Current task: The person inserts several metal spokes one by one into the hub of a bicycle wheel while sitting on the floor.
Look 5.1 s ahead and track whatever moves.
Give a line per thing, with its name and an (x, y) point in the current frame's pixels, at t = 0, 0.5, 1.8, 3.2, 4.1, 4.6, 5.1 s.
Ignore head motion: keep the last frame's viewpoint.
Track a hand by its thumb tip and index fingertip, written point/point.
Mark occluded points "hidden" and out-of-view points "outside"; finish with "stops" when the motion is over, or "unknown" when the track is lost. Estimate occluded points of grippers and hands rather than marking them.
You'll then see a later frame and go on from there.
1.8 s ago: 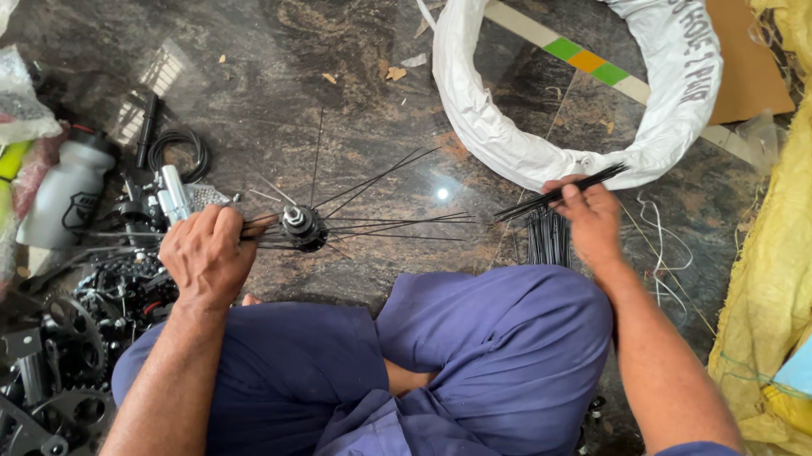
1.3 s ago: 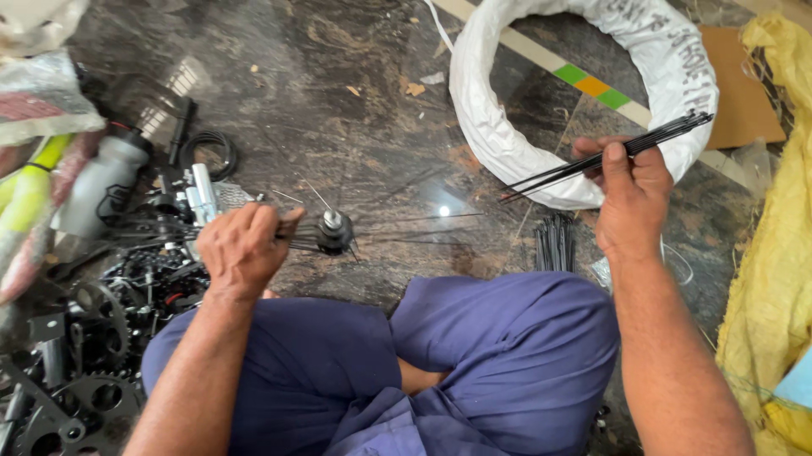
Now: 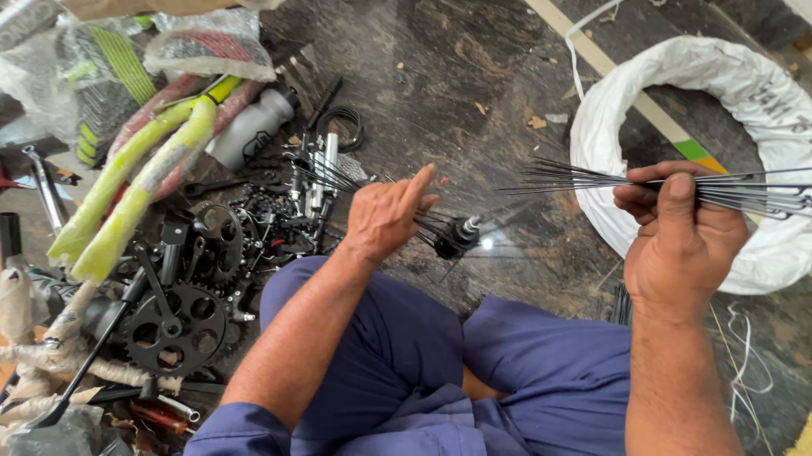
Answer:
black bicycle wheel hub with spokes: (455, 237) (453, 254) (440, 261) (452, 253) (452, 247) (454, 246) (455, 238)
bundle of black spokes: (666, 187) (653, 237) (516, 233) (700, 206) (557, 211) (554, 213) (559, 208)
left hand: (434, 201)/(424, 180) (442, 213)/(410, 218) (439, 214)/(419, 205) (439, 210)/(415, 209) (440, 204)/(416, 204) (441, 203)/(412, 207) (439, 196)/(413, 200)
right hand: (683, 181)/(662, 186) (626, 229)/(602, 227) (509, 246)/(508, 219) (663, 191)/(629, 195) (536, 203)/(524, 204) (538, 204)/(525, 204) (544, 203)/(537, 194)

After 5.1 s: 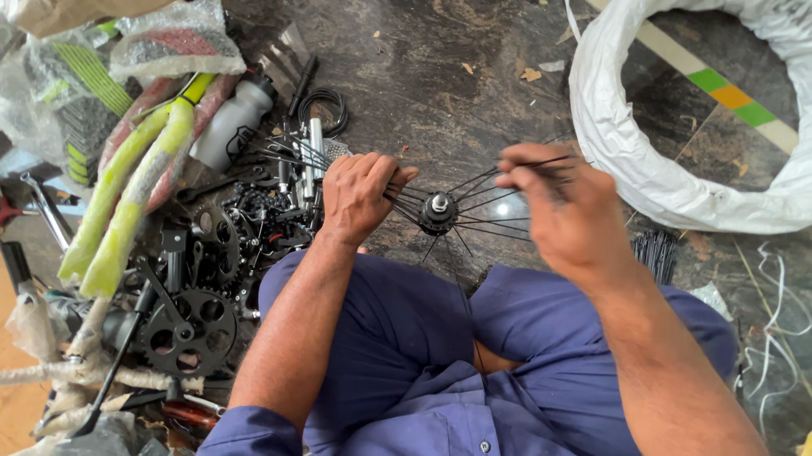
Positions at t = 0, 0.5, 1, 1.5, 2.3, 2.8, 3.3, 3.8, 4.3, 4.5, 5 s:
black bicycle wheel hub with spokes: (438, 213) (435, 205) (437, 201) (438, 197) (439, 191) stops
bundle of black spokes: (535, 171) (681, 209) (556, 177) (526, 175) (558, 204) (516, 197) (519, 196) (537, 182) (542, 179) (549, 174) (530, 176)
left hand: (417, 170)/(390, 177) (415, 163)/(384, 177) (417, 159)/(384, 175) (416, 156)/(383, 173) (415, 152)/(385, 171) stops
right hand: (519, 168)/(510, 159) (642, 193)/(629, 180) (553, 168)/(543, 164) (507, 170)/(499, 167) (545, 191)/(538, 180) (494, 193)/(492, 183) (496, 191)/(494, 184) (520, 177)/(516, 172) (529, 174)/(524, 169) (542, 164)/(534, 158) (508, 172)/(502, 167)

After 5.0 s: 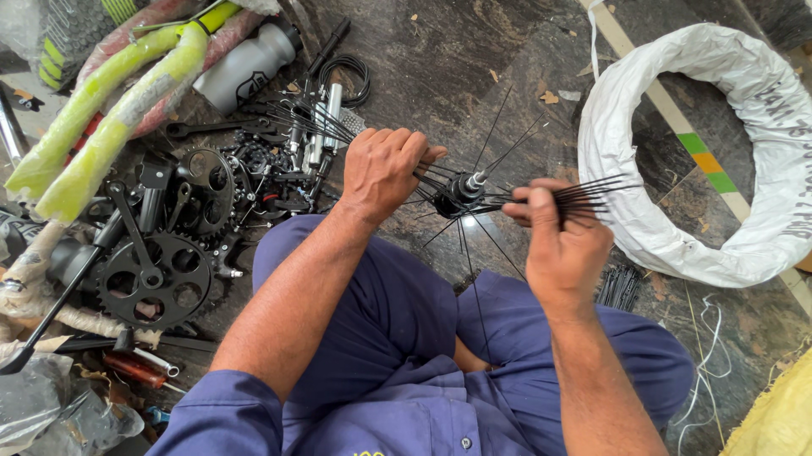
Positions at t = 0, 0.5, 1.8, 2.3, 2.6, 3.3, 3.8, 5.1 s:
black bicycle wheel hub with spokes: (459, 194) (456, 190) (709, 290) (587, 206) (534, 143) (505, 198) (476, 167) (406, 180)
bundle of black spokes: (558, 199) (547, 216) (708, 221) (510, 254) (527, 258) (644, 252) outside (623, 187)
left hand: (445, 149)/(413, 161) (439, 145)/(411, 155) outside (672, 173)/(662, 101) (576, 62)/(525, 22) (544, 285)/(565, 232) (559, 181)/(537, 163) (398, 114)/(399, 126)
right hand: (540, 190)/(531, 185) (531, 211)/(526, 186) (723, 203)/(661, 192) (652, 223)/(494, 215) (497, 265)/(486, 249) (612, 252)/(613, 244) outside (607, 174)/(591, 158)

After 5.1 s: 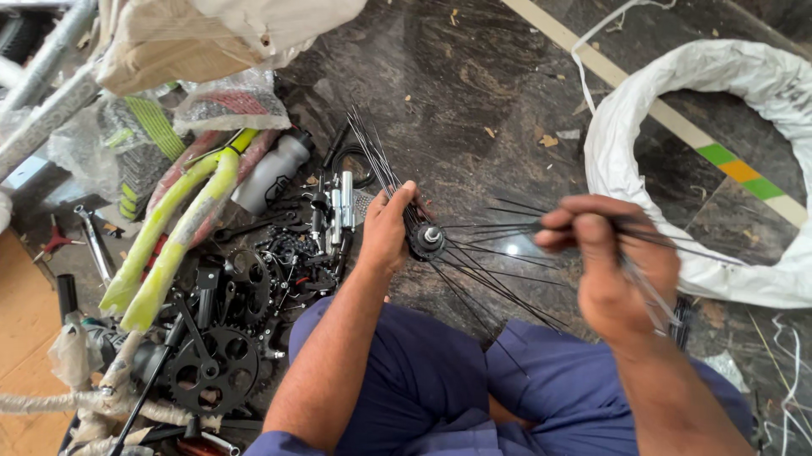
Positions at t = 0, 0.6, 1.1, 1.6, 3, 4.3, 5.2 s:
black bicycle wheel hub with spokes: (426, 239) (433, 242) (430, 240) (432, 238) (439, 230) (441, 227) (445, 222)
bundle of black spokes: (609, 231) (509, 212) (517, 191) (497, 197) (519, 185) (531, 185) (532, 213)
single black spoke: hidden hidden hidden hidden (507, 248) hidden (426, 300)
right hand: (588, 221)/(573, 207) (483, 206)/(474, 196) (500, 184)/(486, 183) (480, 193)/(469, 195) (495, 166)/(494, 180) (516, 165)/(504, 160) (517, 196)/(502, 194)

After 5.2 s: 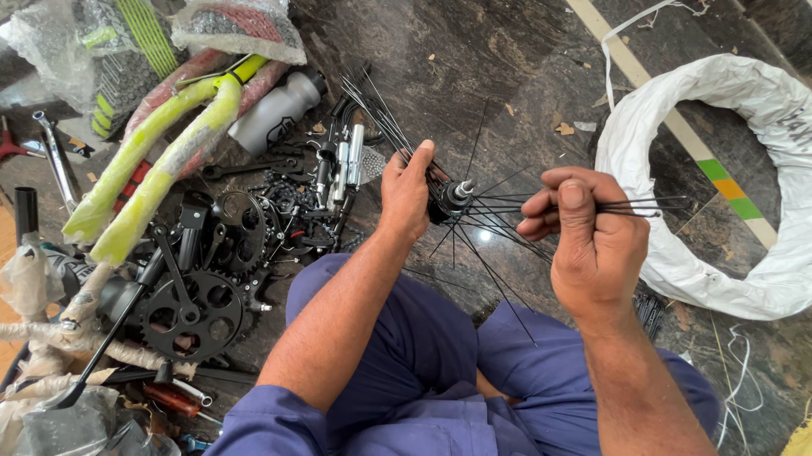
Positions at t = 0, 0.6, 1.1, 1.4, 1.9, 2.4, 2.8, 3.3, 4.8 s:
black bicycle wheel hub with spokes: (450, 200) (447, 200) (448, 202) (449, 200) (448, 198) (448, 194) (447, 192) (446, 188) (420, 174)
bundle of black spokes: (577, 206) (562, 171) (551, 174) (554, 171) (576, 189) (550, 242) (548, 231) (556, 227) hidden
left hand: (427, 144)/(428, 157) (425, 144)/(427, 156) (429, 142)/(431, 155) (428, 142)/(430, 154) (422, 140)/(425, 152) (416, 139)/(420, 147) (414, 136)/(418, 147) (410, 136)/(414, 148) (374, 129)/(379, 136)
right hand: (568, 186)/(545, 181) (541, 165)/(537, 128) (525, 173)/(524, 147) (528, 168)/(528, 146) (580, 178)/(573, 159) (528, 233)/(526, 210) (533, 222)/(525, 204) (544, 217)/(539, 198) (448, 284)/(447, 273)

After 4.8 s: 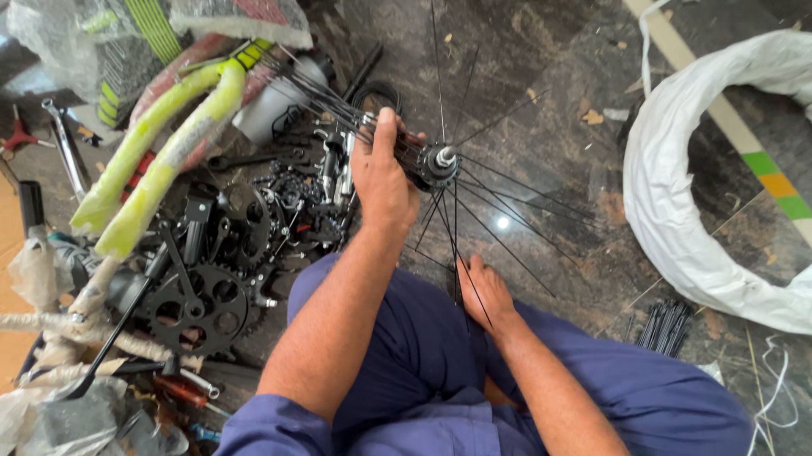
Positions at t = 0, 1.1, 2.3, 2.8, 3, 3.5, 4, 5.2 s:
black bicycle wheel hub with spokes: (431, 165) (449, 166) (476, 190) (616, 257) (647, 264) (625, 229) (605, 209) (517, 161)
single black spoke: (457, 270) (556, 197) hidden hidden hidden hidden hidden hidden
left hand: (383, 115)/(388, 123) (407, 115)/(414, 126) (459, 117)/(460, 119) (712, 185)/(694, 183) (767, 185)/(737, 185) (808, 155)/(747, 157) (736, 85)/(668, 129) (508, 92)/(507, 101)
right hand: (461, 276)/(461, 265) (492, 199)/(493, 187) (564, 293)/(602, 269) (719, 357)/(768, 345) (755, 326)/(731, 227) (563, 298)/(625, 171) (535, 291)/(524, 212) (549, 284)/(558, 260)

